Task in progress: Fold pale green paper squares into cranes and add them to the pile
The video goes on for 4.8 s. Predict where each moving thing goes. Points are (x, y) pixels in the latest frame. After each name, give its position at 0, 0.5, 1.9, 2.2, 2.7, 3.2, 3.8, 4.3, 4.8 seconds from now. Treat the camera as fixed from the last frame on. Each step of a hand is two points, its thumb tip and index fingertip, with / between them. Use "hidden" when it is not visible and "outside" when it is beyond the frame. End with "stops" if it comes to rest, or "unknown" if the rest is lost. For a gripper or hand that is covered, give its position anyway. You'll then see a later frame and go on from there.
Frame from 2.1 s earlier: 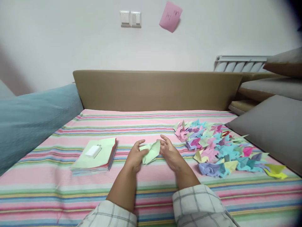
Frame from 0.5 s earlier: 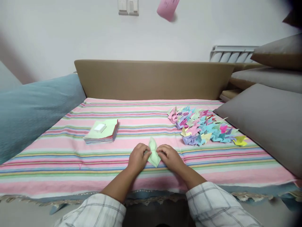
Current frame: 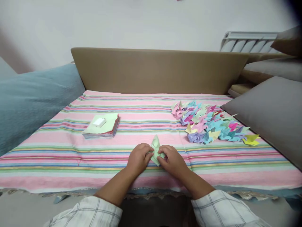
left hand: (152, 153)/(155, 152) (155, 154)/(155, 150) (155, 157)/(154, 150) (155, 157)/(154, 151) (155, 158)/(154, 150) (156, 158)/(153, 156) (155, 157)/(155, 158) stops
right hand: (160, 158)/(159, 154) (161, 160)/(159, 156) (166, 166)/(157, 165) (167, 167)/(158, 167) (165, 161)/(158, 159) (153, 145)/(154, 145) (153, 142)/(153, 142) (153, 141)/(153, 132) (152, 139)/(152, 137)

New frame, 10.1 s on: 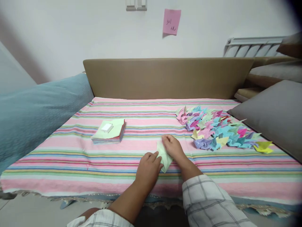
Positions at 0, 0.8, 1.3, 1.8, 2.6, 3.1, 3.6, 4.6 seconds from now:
left hand: (161, 164)/(162, 160) (160, 163)/(164, 158) (161, 162)/(164, 159) (166, 168)/(162, 155) (166, 169)/(164, 158) stops
right hand: (163, 137)/(162, 138) (167, 155)/(163, 151) (166, 158)/(163, 152) (166, 159)/(163, 152) (163, 147)/(164, 151) (164, 147)/(165, 150) (161, 144)/(162, 149) (159, 142)/(158, 146)

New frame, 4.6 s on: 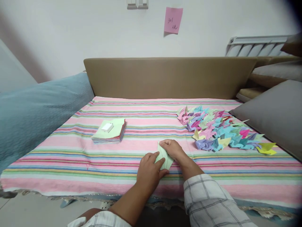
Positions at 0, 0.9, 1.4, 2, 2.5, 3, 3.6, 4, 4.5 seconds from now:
right hand: (160, 142)/(159, 147) (159, 141)/(158, 146) (158, 142)/(159, 147) (157, 142)/(160, 146) (161, 140)/(161, 141) (158, 144)/(163, 143) (166, 152)/(166, 146) (164, 148)/(167, 145) (163, 141)/(166, 143)

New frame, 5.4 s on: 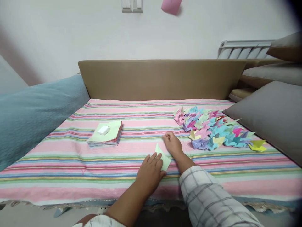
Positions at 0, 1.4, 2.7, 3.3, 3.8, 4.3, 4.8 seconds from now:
left hand: (165, 173)/(163, 163) (163, 171)/(162, 155) (165, 182)/(164, 160) stops
right hand: (163, 135)/(164, 137) (171, 166)/(164, 162) (170, 162)/(164, 156) (165, 153)/(160, 149) (163, 154)/(158, 150) (160, 147)/(156, 145) (162, 154)/(156, 153)

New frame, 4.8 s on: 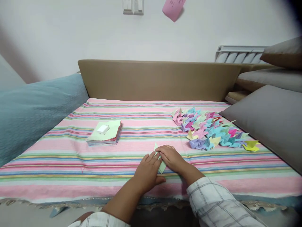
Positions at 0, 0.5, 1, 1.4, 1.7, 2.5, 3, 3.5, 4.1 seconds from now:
pale green folded paper: (160, 160) (155, 157) (157, 158) (155, 157) (155, 157) (157, 161) (158, 160) (158, 160) (160, 158)
left hand: (165, 181)/(164, 158) (166, 185)/(164, 166) (164, 187)/(164, 167) (164, 188)/(164, 166) (164, 188)/(163, 167) (149, 173)/(156, 160) (148, 167)/(155, 162) (157, 171)/(158, 173) (155, 178)/(166, 168)
right hand: (161, 153)/(155, 152) (160, 156)/(153, 155) (159, 149)/(155, 143) (162, 160)/(155, 160) (158, 160)/(153, 160) (158, 155)/(151, 156) (157, 155)/(152, 157) (157, 155)/(152, 157) (164, 153)/(158, 148)

